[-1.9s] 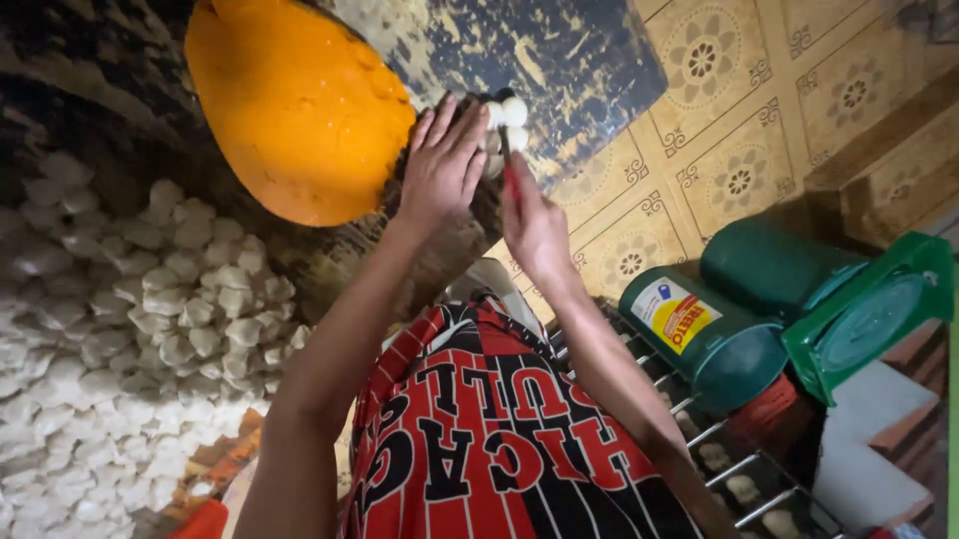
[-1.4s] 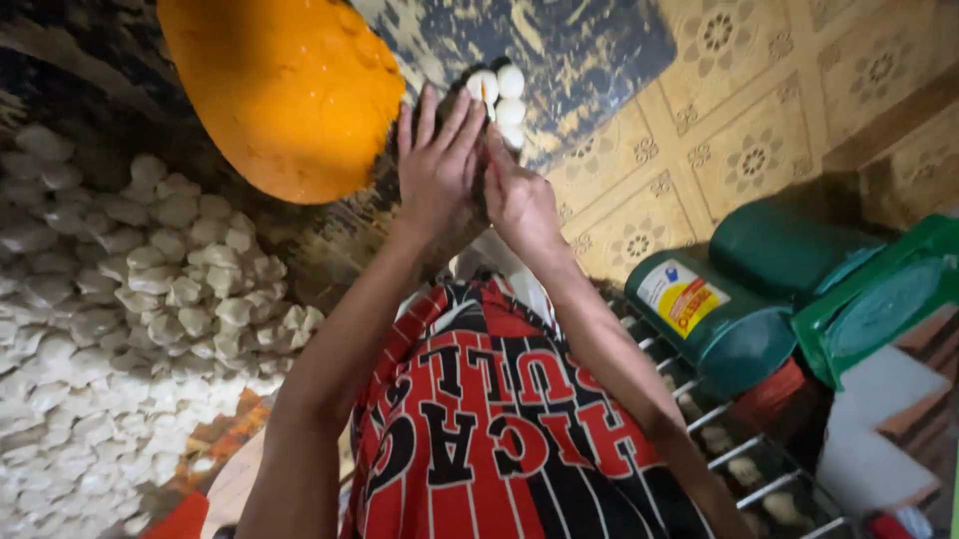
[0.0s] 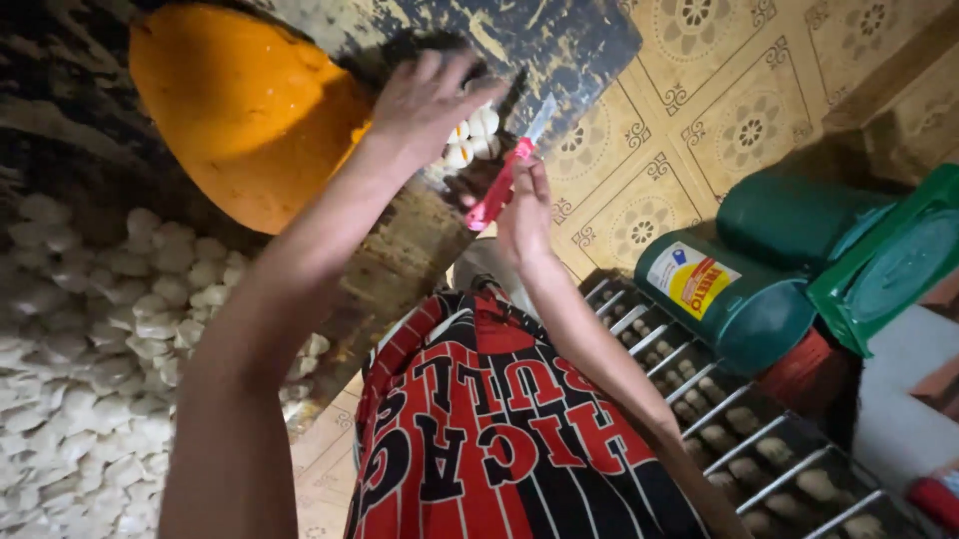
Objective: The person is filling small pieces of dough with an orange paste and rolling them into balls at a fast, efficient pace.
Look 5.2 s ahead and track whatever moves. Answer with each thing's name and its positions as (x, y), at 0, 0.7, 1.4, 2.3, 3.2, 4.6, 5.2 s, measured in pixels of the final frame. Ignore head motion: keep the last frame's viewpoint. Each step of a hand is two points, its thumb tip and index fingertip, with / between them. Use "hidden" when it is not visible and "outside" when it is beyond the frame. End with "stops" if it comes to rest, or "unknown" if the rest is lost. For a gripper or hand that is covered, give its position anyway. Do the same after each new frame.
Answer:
pink-handled knife: (511, 165) (509, 171) (473, 178) (549, 187) outside outside outside
cluster of white dough balls: (470, 138) (486, 215) (427, 227) (508, 201) hidden outside outside
mound of orange paste: (247, 114) (247, 114) (247, 114) (247, 114) (247, 114) (254, 124) (311, 134)
left hand: (411, 121)/(501, 86) (460, 233)/(411, 170) (460, 210)/(436, 173) (483, 206)/(460, 138) outside (205, 232)/(150, 242) (216, 228)/(163, 203)
right hand: (523, 170)/(514, 166) (502, 196)/(504, 182) (481, 227)/(469, 188) (558, 189)/(549, 192) outside (161, 38)/outside (291, 113)/(294, 77)

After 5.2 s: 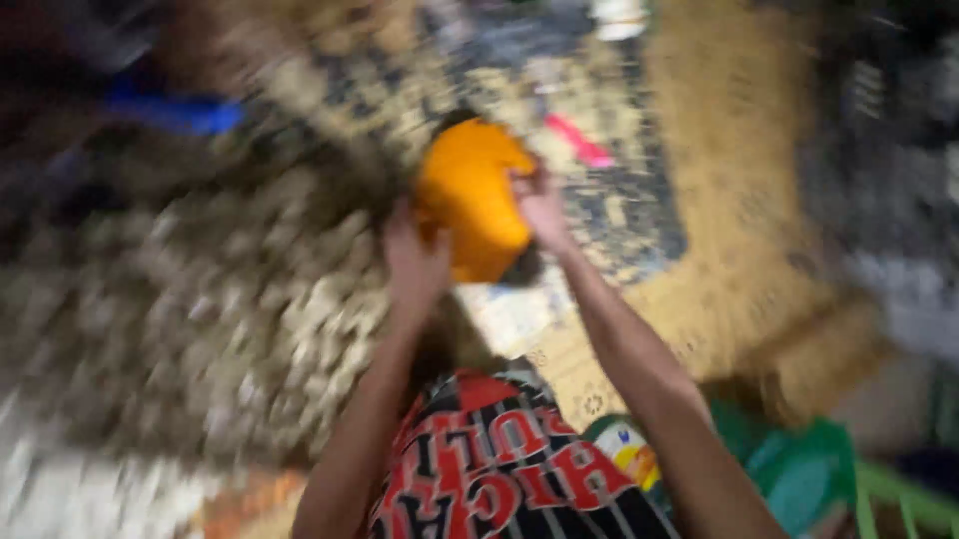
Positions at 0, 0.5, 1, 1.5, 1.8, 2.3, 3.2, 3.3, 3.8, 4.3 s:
mound of orange paste: (475, 198) (433, 207) (443, 217) (481, 249) (407, 195) (420, 216) stops
small white dough piece: hidden hidden hidden hidden hidden (314, 237) (466, 340) (465, 325) (452, 370) (460, 340)
left hand: (446, 230)/(414, 203) (436, 216)/(396, 201) (432, 233)/(391, 219) (468, 285)/(415, 244) (410, 243)/(347, 210) (319, 242)/(311, 240) (471, 344)/(464, 332) (477, 341)/(465, 329) (461, 379)/(445, 359) (464, 352)/(459, 337)
right hand: (506, 175)/(515, 155) (468, 172)/(468, 144) (497, 207)/(500, 196) (502, 233)/(524, 223) (439, 181)/(453, 150) (481, 281)/(477, 274) (488, 318)/(485, 319) (491, 329)/(483, 328) (457, 383)/(452, 367) (471, 347)/(465, 342)

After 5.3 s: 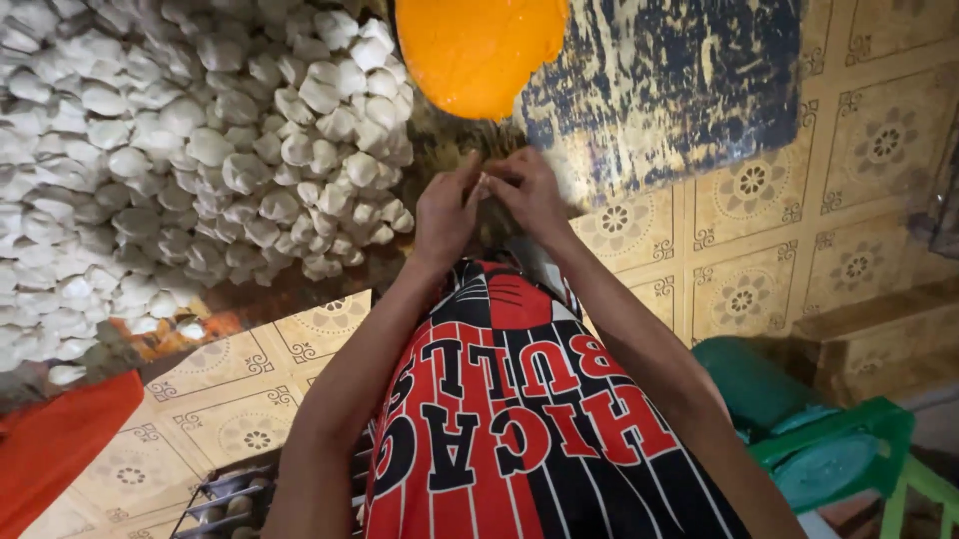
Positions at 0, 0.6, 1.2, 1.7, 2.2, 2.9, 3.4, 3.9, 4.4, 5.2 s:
small white dough piece: (484, 180) (611, 79) stops
small white dough piece: hidden hidden (397, 129) (471, 187) (479, 163) (497, 169) (499, 171) (500, 172) (644, 62) (633, 74)
left hand: (482, 187)/(474, 156) (537, 160)/(532, 126) (392, 136)/(387, 125) (475, 184)/(471, 176) (480, 163)/(480, 152) (504, 179)/(503, 153) (520, 182)/(524, 153) (498, 167)/(492, 140) (544, 166)/(544, 148) (429, 195)/(426, 176)
right hand: (492, 181)/(494, 167) (621, 72)/(623, 61) (555, 85)/(563, 53) (546, 79)/(542, 78) (507, 178)/(492, 158) (506, 164)/(505, 158) (511, 174)/(505, 164) (528, 170)/(525, 147) (654, 60)/(658, 41) (499, 108)/(502, 98)

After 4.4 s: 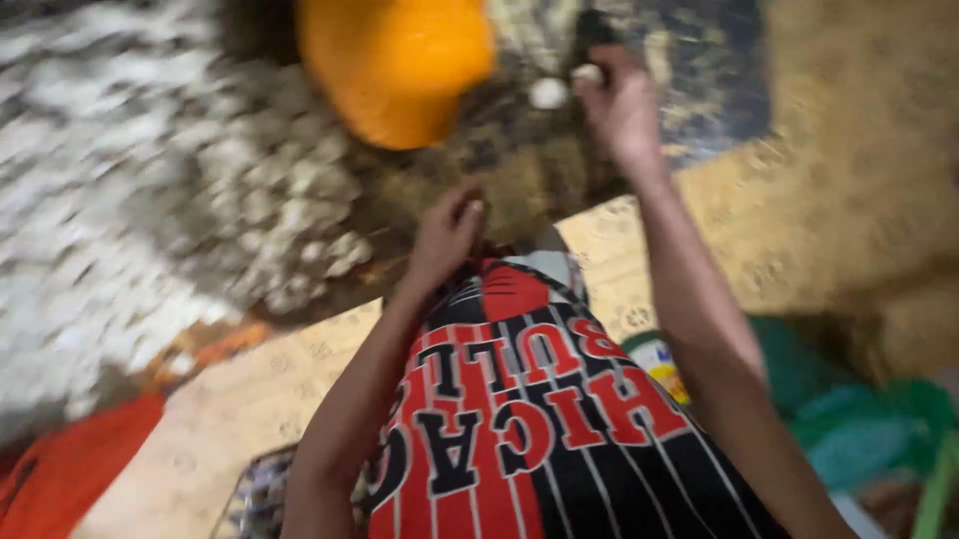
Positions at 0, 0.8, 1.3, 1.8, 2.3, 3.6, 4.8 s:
small white dough piece: hidden (380, 227) (427, 187) (439, 200) (451, 197) (501, 200) (569, 118)
left hand: (475, 204)/(477, 183) (343, 255)/(342, 235) (411, 210)/(407, 189) (420, 226)/(417, 201) (434, 218)/(439, 192) (482, 193)/(477, 174) (394, 266)/(384, 244)
right hand: (584, 82)/(587, 61) (423, 148)/(424, 139) (435, 217)/(422, 194) (420, 236)/(415, 214) (438, 211)/(437, 205) (502, 203)/(504, 177) (403, 168)/(410, 163)

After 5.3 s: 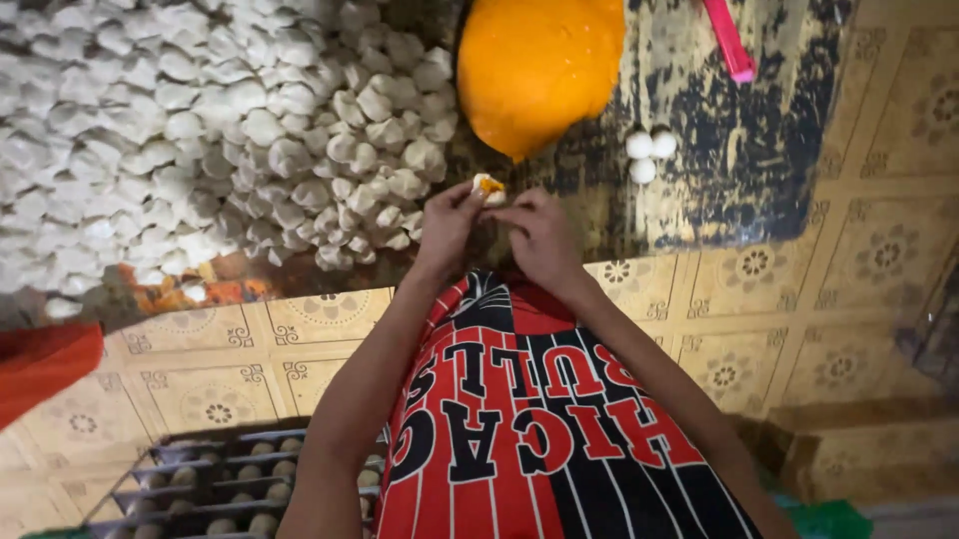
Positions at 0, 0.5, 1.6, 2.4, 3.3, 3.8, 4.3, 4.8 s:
small white dough piece: (489, 189) (513, 202) (526, 215) (670, 162) (662, 165) stops
small white dough piece: hidden hidden hidden hidden (467, 230) (493, 182) (505, 205) (529, 210)
left hand: (485, 193)/(485, 184) (508, 226)/(513, 198) (531, 226)/(531, 186) (556, 212)/(559, 197) (473, 238)/(472, 223) (492, 188)/(492, 178) (511, 205)/(518, 189) (535, 213)/(541, 198)
right hand: (512, 220)/(502, 203) (510, 220)/(515, 191) (532, 218)/(537, 209) (682, 161)/(693, 150) (502, 156)/(509, 156) (525, 206)/(510, 184) (511, 213)/(515, 193) (539, 209)/(544, 206)

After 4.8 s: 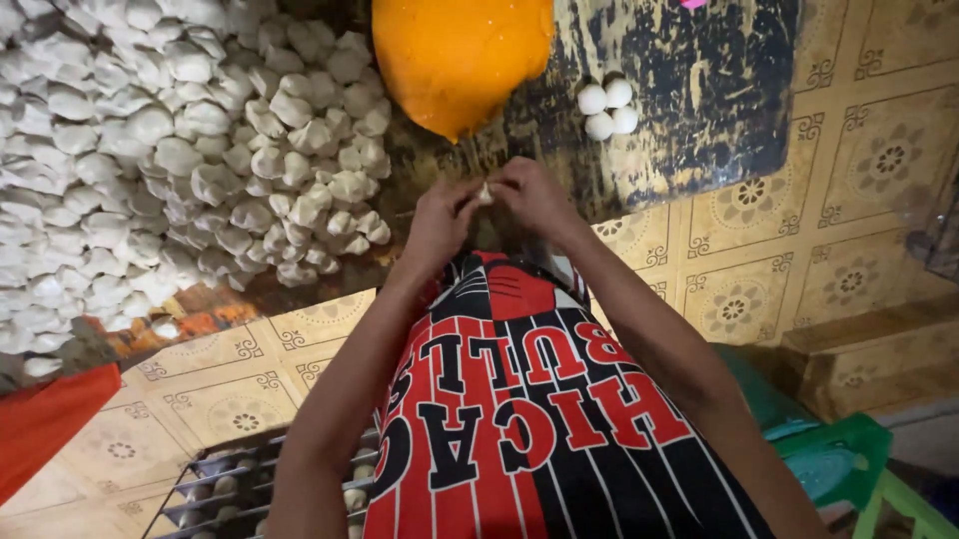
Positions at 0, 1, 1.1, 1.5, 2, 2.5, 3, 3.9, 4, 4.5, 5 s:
small white dough piece: (484, 193) (535, 192) (587, 164) (601, 150) stops
small white dough piece: hidden hidden hidden hidden (417, 228) (421, 182) (452, 197) (487, 203) (487, 203) (485, 201) (645, 139)
left hand: (484, 200)/(488, 182) (511, 193)/(508, 167) (515, 189)/(515, 166) (399, 158)/(398, 141) (430, 248)/(421, 216) (427, 198)/(430, 183) (463, 211)/(459, 187) (492, 201)/(493, 185) (498, 215)/(500, 184) (480, 198)/(474, 165) (529, 193)/(538, 168)
right hand: (489, 194)/(494, 189) (542, 197)/(548, 176) (583, 171)/(592, 156) (592, 167)/(616, 148) (451, 146)/(455, 134) (441, 188)/(437, 171) (457, 205)/(456, 186) (491, 199)/(492, 195) (495, 199)/(493, 188) (507, 198)/(508, 181) (644, 141)/(654, 125)

